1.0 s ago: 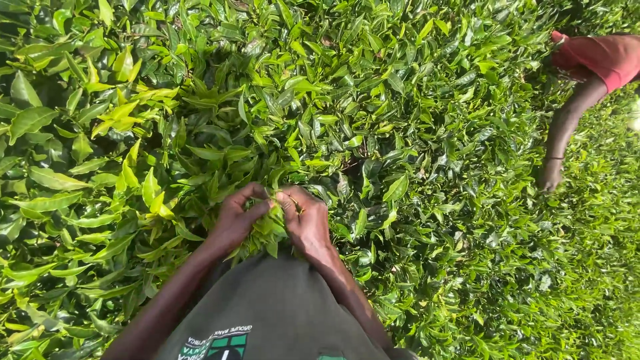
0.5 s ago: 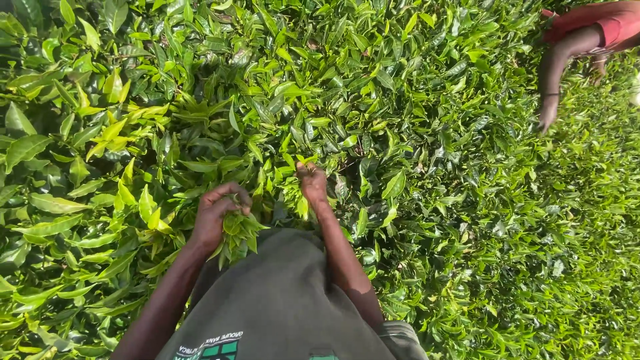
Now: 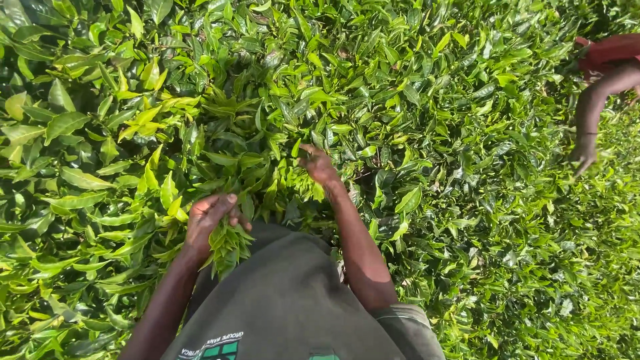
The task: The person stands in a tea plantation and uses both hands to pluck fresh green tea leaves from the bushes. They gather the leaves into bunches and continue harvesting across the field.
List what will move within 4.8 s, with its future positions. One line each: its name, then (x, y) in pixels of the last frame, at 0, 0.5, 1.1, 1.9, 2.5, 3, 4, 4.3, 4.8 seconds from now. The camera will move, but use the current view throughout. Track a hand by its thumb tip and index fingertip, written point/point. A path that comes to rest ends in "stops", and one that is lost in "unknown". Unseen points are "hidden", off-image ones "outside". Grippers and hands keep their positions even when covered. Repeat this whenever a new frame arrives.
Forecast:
bunch of plucked tea leaves: (226, 246) (231, 275) (254, 261) (271, 288) (245, 252) hidden hidden (283, 334) (252, 315)
small bunch of plucked tea shoots: (304, 182) (303, 187) (320, 254) (376, 262) (374, 260) (374, 259) (365, 261) (370, 259) (364, 261)
left hand: (232, 198)/(238, 214) (225, 233)/(236, 238) (229, 215)/(239, 219) (277, 258)/(275, 254) (231, 228)/(229, 236) (180, 237)/(197, 245) (273, 265)/(275, 266) (279, 299)/(285, 296) (249, 289)/(251, 279)
right hand: (298, 161)/(300, 150) (303, 161)/(301, 161) (302, 240)/(294, 227) (366, 246)/(360, 238) (366, 245)/(361, 236) (368, 241)/(363, 232) (356, 244)/(351, 235) (362, 242)/(358, 234) (355, 251)/(352, 241)

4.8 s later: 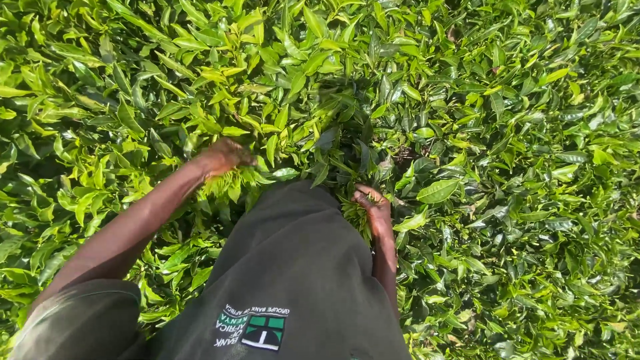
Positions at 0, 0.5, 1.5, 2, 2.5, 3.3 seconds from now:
bunch of plucked tea leaves: (229, 183) (220, 206) (254, 230) (156, 220) (164, 272) (58, 126)
small bunch of plucked tea shoots: (356, 211) (353, 217) (355, 213) (334, 198) (329, 201) (301, 164)
left hand: (243, 158)/(249, 155) (232, 182)/(233, 180) (267, 207)/(273, 207) (156, 187)/(125, 164) (186, 217)/(212, 186) (50, 76)/(60, 79)
right hand: (355, 193)/(356, 186) (351, 196)/(352, 192) (351, 197)/(354, 191) (328, 177)/(333, 167) (322, 182)/(322, 176) (283, 138)/(293, 137)

